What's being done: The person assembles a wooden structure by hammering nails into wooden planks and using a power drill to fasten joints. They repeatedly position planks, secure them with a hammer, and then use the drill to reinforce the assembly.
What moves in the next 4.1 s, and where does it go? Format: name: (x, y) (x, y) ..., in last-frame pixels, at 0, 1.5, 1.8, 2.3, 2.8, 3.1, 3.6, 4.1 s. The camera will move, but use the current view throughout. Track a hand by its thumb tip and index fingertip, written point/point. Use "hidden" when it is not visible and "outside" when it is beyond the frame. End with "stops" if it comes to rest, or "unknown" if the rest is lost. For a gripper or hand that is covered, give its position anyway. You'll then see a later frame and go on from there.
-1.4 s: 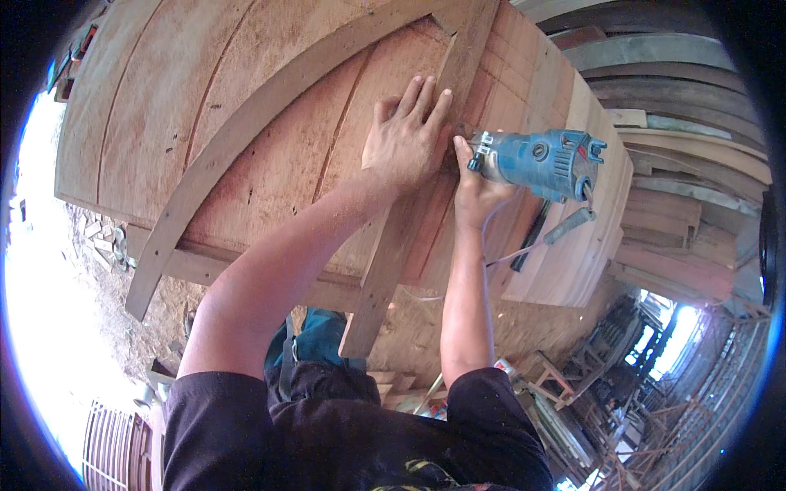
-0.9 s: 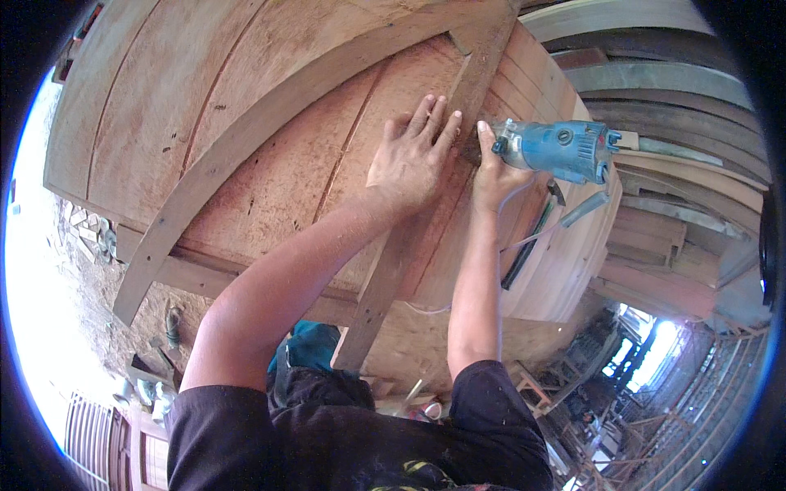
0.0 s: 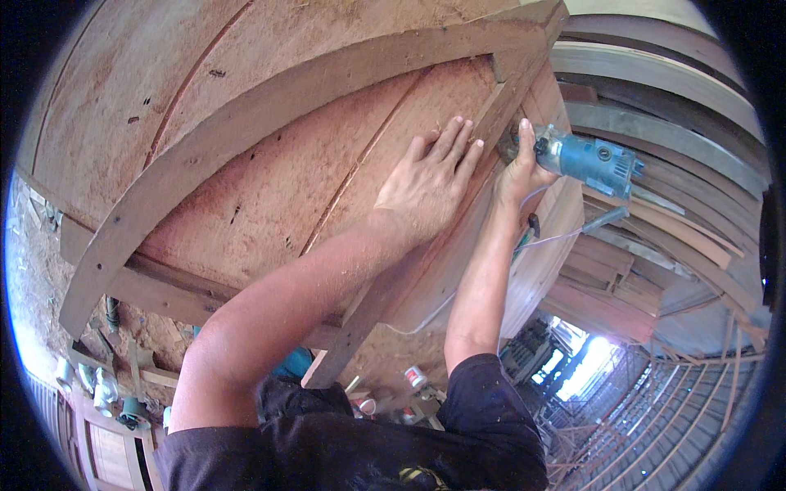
blue handheld trim router: (580, 160) (485, 360) (457, 414) (458, 409) (528, 328) (529, 292) (528, 289) (537, 313)
triangular wooden template frame: (424, 252) (477, 251) (477, 251) (477, 251) (477, 251) (477, 251) (450, 235) (444, 220)
left hand: (454, 187)/(475, 139) (519, 332)/(508, 307) (489, 401)/(478, 397) (488, 394)/(482, 385) (454, 302)/(460, 277) (272, 297)/(266, 264) (253, 289)/(291, 234) (282, 272)/(315, 236)
right hand: (525, 122)/(553, 127) (438, 348)/(449, 318) (391, 375)/(414, 364) (396, 377)/(418, 366) (502, 311)/(502, 298) (518, 276)/(511, 263) (524, 274)/(516, 271) (386, 274)/(352, 267)

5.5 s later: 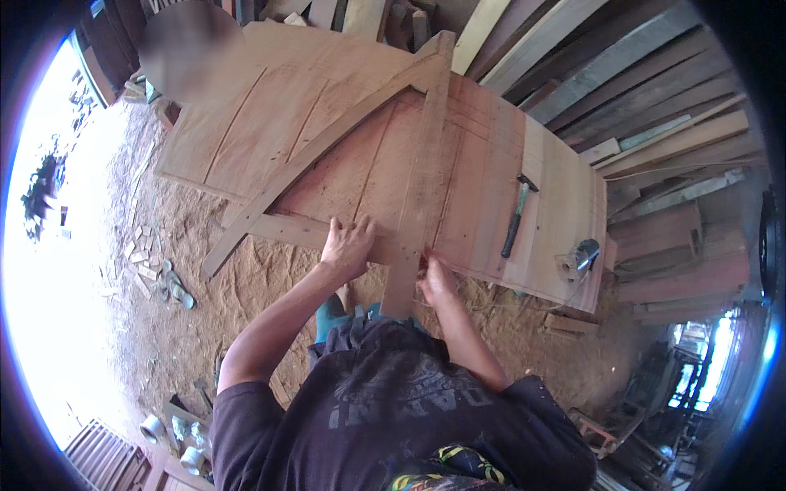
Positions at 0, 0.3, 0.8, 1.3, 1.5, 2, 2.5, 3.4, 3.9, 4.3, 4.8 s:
triangular wooden template frame: (426, 172) (390, 168) (476, 261) (405, 259) (406, 268) (402, 284) (407, 266) (396, 334) stops
hammer with green and black handle: (517, 214) (517, 214) (525, 214) (499, 216) (425, 239) (327, 243) (390, 229) (457, 234) (413, 248) (396, 256) (396, 257)
left hand: (356, 256)/(372, 219) (361, 218)/(363, 174) (298, 292)/(293, 253) (260, 263)/(285, 267) (272, 261)/(295, 264) (273, 261)/(294, 263) (294, 286)/(317, 288) (307, 431)/(326, 424) (318, 427)/(336, 421) stops
right hand: (430, 245)/(421, 249) (495, 240)/(514, 240) (504, 230)/(505, 232) (492, 239)/(491, 228) (441, 250)/(434, 225) (351, 242)/(328, 220) (402, 241)/(399, 223) (462, 250)/(460, 237) (433, 250)/(420, 230) (422, 253)/(404, 236) (420, 250)/(402, 236)

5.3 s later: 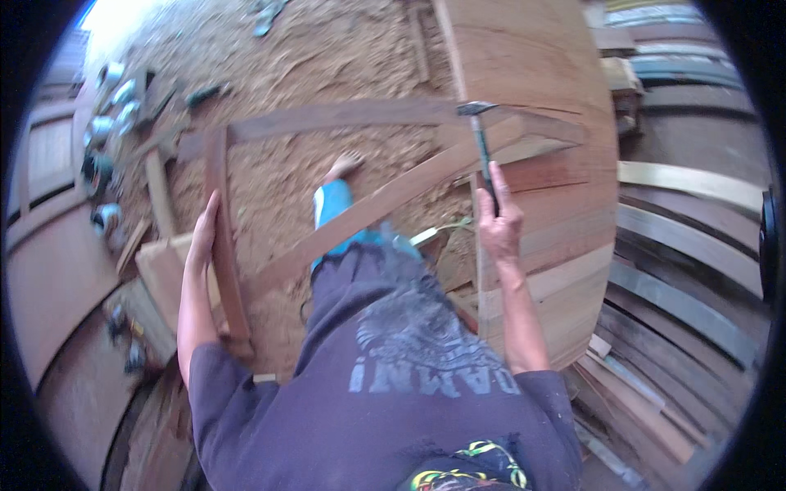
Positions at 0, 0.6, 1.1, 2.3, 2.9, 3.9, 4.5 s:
triangular wooden template frame: (375, 206) (343, 220) (362, 209) (543, 218) (524, 191) (528, 212) (530, 213)
hammer with green and black handle: (484, 153) (403, 228) (395, 228) (463, 383) (428, 259) (454, 268) (463, 257)
left hand: (213, 192)/(227, 215) (220, 183)/(233, 206) (213, 183)/(227, 199) (427, 157)/(502, 166) (360, 174)/(405, 185) (520, 126)/(530, 106) (523, 126)/(535, 105)
right hand: (480, 192)/(491, 163) (427, 259)/(417, 235) (416, 262)/(413, 234) (459, 365)/(458, 354) (399, 250)/(399, 257) (439, 248)/(431, 251) (446, 240)/(441, 249)

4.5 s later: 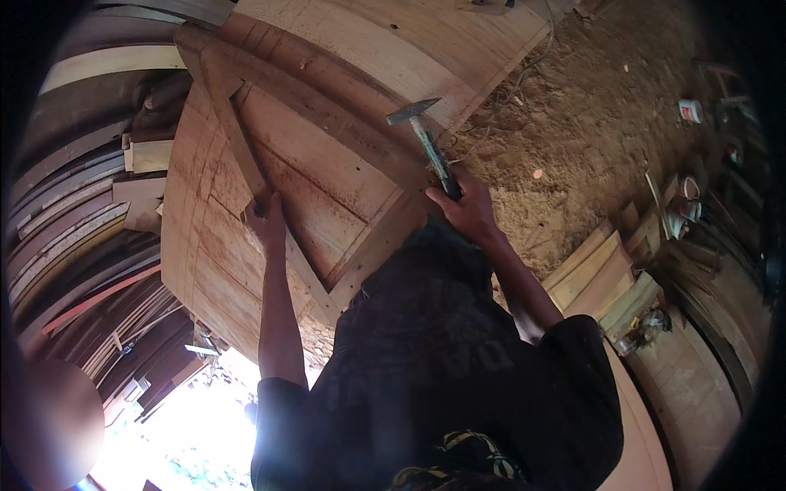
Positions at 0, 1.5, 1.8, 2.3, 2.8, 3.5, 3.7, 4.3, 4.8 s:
triangular wooden template frame: (325, 113) (311, 113) (316, 117) (327, 104) (331, 96) (328, 97) (328, 95) (355, 114) (322, 117)
hammer with green and black handle: (431, 150) (443, 154) (447, 159) (428, 107) (255, 55) (239, 53) (267, 55) (499, 154) (442, 207)
left hand: (277, 194)/(253, 198) (265, 151)/(242, 160) (263, 148)/(241, 157) (268, 141)/(244, 148) (271, 135)/(249, 141) (270, 134)/(248, 141) (272, 134)/(249, 140) (264, 135)/(235, 141) (382, 247)/(349, 218)
right hand: (430, 192)/(441, 178) (438, 197)/(443, 176) (440, 201)/(446, 180) (434, 151)/(438, 125) (289, 71)/(263, 47) (276, 67)/(249, 44) (296, 70)/(276, 50) (498, 192)/(505, 187) (480, 234)/(474, 207)

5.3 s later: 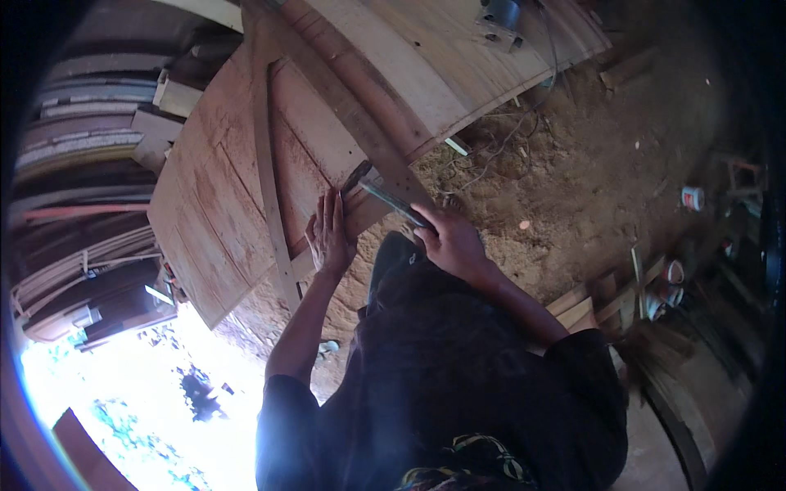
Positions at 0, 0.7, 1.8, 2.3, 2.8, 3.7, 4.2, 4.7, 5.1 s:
blue handheld trim router: (500, 17) (500, 17) (500, 17) (500, 17) (500, 17) (547, 52) (577, 130) (532, 174) (494, 237)
triangular wooden template frame: (344, 104) (336, 113) (324, 107) (332, 100) (337, 109) stops
hammer with green and black handle: (391, 201) (409, 165) (276, 143) (298, 146) (418, 31) (431, 14) stops
left hand: (347, 233)/(336, 194) (351, 226)/(346, 189) (364, 225)/(356, 185) (374, 223)/(364, 185) (362, 226)/(353, 188) (330, 77)/(316, 67) (527, 51)/(518, 46) (543, 124)/(535, 114) (522, 170)/(505, 161)
right hand: (420, 229)/(417, 203) (434, 191)/(445, 186) (305, 159)/(326, 154) (324, 160)/(341, 153) (419, 26)/(425, 40) (543, 97)/(538, 83) (547, 191)/(553, 152) (487, 223)/(492, 186) (472, 255)/(478, 216)

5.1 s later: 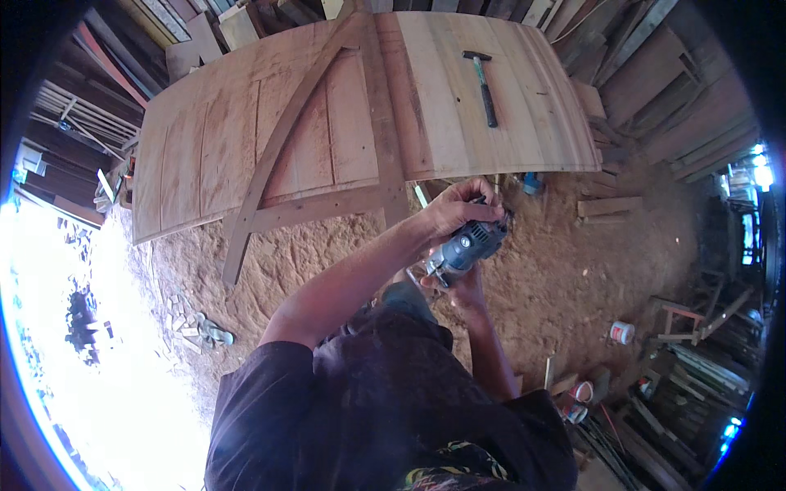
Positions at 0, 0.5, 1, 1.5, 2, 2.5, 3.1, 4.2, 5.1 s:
blue handheld trim router: (467, 245) (475, 212) (436, 161) (433, 153) (430, 144) (422, 121) (423, 106) (415, 69) (409, 48)
triangular wooden template frame: (382, 117) (382, 117) (388, 150) (390, 154) (390, 153) (391, 153) (389, 153) (390, 145) (392, 135)
left hand: (500, 214)/(489, 203) (366, 138)/(358, 138) (373, 90)/(359, 78) (380, 84)/(364, 70) (382, 85)/(365, 71) (384, 86)/(367, 72) (387, 87)/(371, 71) (389, 89)/(374, 73) (389, 95)/(373, 75)
right hand: (422, 281)/(439, 251) (435, 237)/(456, 210) (410, 190)/(434, 162) (405, 198)/(432, 165) (404, 188)/(433, 163) (400, 165)/(429, 141) (402, 155)/(430, 125) (402, 110)/(425, 87) (396, 86)/(416, 70)

